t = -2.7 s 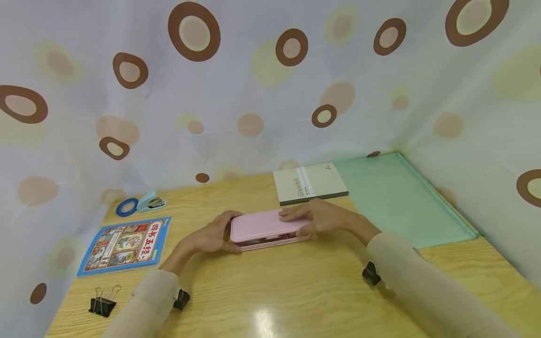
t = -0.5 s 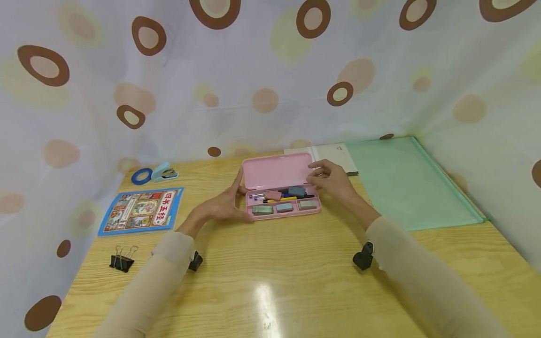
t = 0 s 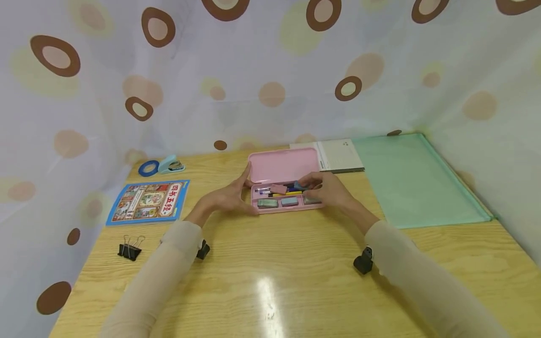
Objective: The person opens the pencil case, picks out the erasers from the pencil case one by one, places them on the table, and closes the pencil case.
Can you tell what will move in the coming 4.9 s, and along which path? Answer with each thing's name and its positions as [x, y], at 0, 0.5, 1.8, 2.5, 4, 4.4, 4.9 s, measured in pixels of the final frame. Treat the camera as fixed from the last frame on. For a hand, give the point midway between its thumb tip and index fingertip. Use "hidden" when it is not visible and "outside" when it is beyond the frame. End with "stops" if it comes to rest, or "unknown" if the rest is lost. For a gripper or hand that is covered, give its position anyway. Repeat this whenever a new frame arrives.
dark blue eraser: [301, 185] [302, 184] [322, 170] [339, 179] [333, 180] stops
dusty pink eraser: [278, 189] [278, 189] [278, 189] [278, 189] [277, 188] [301, 174] [354, 173]
right hand: [307, 189] [310, 186] [329, 172] [345, 179] [280, 188] [305, 175] [354, 174]

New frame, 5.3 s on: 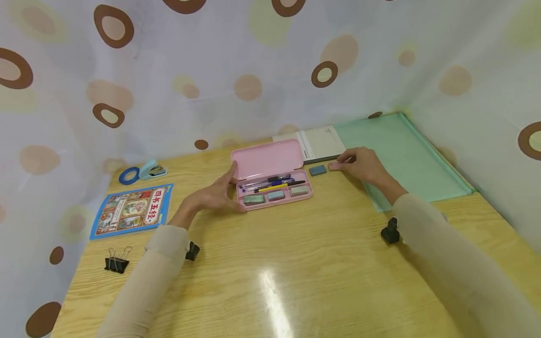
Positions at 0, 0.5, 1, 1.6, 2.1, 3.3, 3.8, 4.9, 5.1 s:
pale green eraser: [298, 190] [298, 190] [296, 189] [316, 172] [321, 179] hidden hidden [322, 178] [322, 178]
pale green eraser: hidden hidden hidden [297, 191] [297, 191] [295, 192] [297, 190] [342, 175] [340, 174]
right hand: [339, 165] [318, 176] [303, 188] [323, 173] [328, 178] [301, 190] [302, 189] [345, 174] [342, 174]

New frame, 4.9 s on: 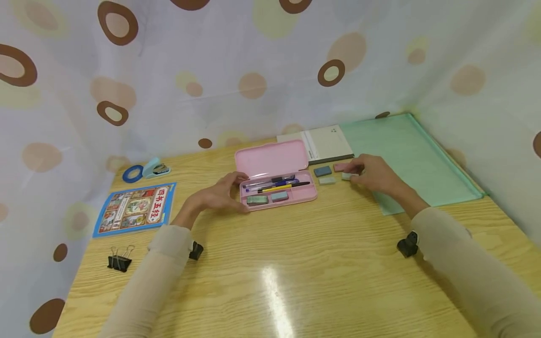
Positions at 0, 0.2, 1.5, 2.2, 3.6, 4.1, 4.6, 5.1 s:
light blue eraser: [279, 195] [279, 195] [274, 196] [289, 186] hidden [330, 187] stops
bright pink eraser: hidden hidden hidden [279, 196] [279, 196] [277, 197] [279, 198] [307, 183]
right hand: [351, 176] [348, 175] [284, 195] [299, 187] [294, 194] [288, 197] [285, 195] [312, 181]

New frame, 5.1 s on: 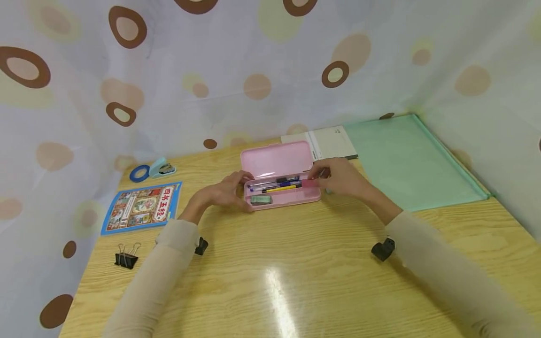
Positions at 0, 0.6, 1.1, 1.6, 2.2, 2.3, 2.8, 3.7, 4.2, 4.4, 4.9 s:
bright pink eraser: [310, 183] [354, 187] stops
green wrapped eraser: [260, 199] [260, 199] [260, 199] [259, 199] [264, 197] [271, 190] [317, 192] [336, 198] stops
right hand: [316, 181] [358, 184] [323, 180] [274, 197] [277, 195] [283, 191] [328, 192] [343, 191] [296, 193] [280, 198] [269, 198]

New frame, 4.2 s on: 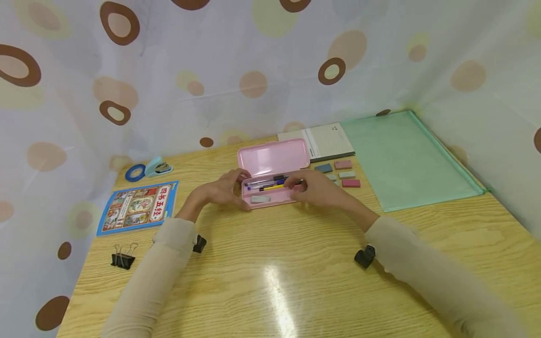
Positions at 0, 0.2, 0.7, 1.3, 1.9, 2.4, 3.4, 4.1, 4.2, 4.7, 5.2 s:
pink pencil case: [276, 177] [276, 177] [276, 177] [276, 177] [276, 177] [276, 177] [276, 177] [276, 175] [276, 176] [279, 187] [279, 188]
white eraser: [260, 199] [260, 199] [256, 200] [256, 200] [272, 189] [337, 182] [360, 193] stops
right hand: [294, 191] [278, 196] [267, 197] [268, 197] [283, 186] [343, 178] [347, 167] [311, 138] [309, 137] [301, 176] [291, 189]

